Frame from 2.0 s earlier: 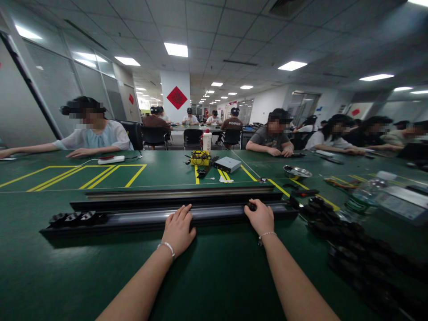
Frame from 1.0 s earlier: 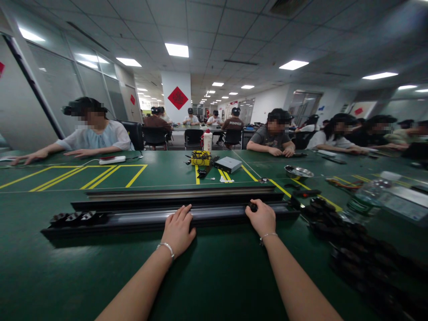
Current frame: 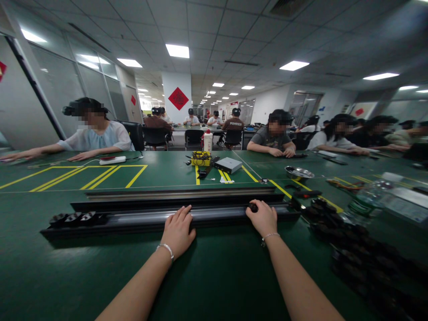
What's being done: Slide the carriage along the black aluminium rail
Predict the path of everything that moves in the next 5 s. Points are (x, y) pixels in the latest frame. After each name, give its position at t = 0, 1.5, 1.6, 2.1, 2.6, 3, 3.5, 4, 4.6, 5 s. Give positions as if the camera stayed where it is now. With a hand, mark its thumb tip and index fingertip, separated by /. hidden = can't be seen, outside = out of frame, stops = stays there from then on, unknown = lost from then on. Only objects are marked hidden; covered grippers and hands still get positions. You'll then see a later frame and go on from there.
small black carriage: (253, 207) (258, 207) (258, 207) (259, 207) (259, 206) (262, 206) stops
right hand: (250, 209)/(250, 205) (253, 209)/(254, 203) (253, 209)/(254, 204) (256, 208)/(256, 202) (256, 208)/(257, 202) (258, 208)/(259, 202) stops

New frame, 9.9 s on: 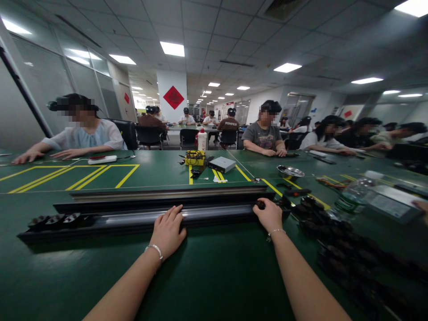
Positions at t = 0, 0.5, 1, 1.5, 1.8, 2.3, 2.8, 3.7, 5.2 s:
right hand: (257, 206)/(258, 202) (258, 206)/(259, 201) (258, 206)/(259, 200) (259, 206)/(259, 201) (260, 206)/(260, 200) (260, 206)/(260, 200) (262, 205)/(261, 200) (261, 206)/(262, 202) (266, 206)/(267, 199)

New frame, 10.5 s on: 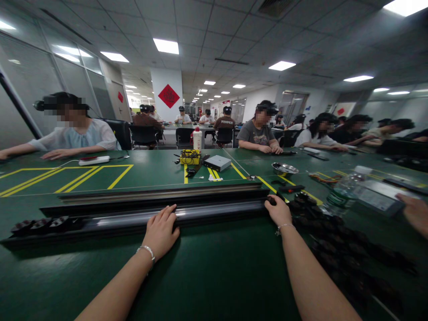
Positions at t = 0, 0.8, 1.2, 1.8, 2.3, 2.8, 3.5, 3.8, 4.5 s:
small black carriage: (272, 201) (273, 200) (274, 200) (275, 199) (276, 200) (278, 200) (281, 200) (283, 200) (285, 200)
right hand: (267, 201)/(267, 197) (269, 201)/(271, 197) (270, 201)/(272, 197) (271, 201)/(274, 196) (273, 201)/(275, 196) (275, 201)/(277, 196) (277, 201)/(280, 196) (280, 201)/(283, 197) (283, 202)/(285, 198)

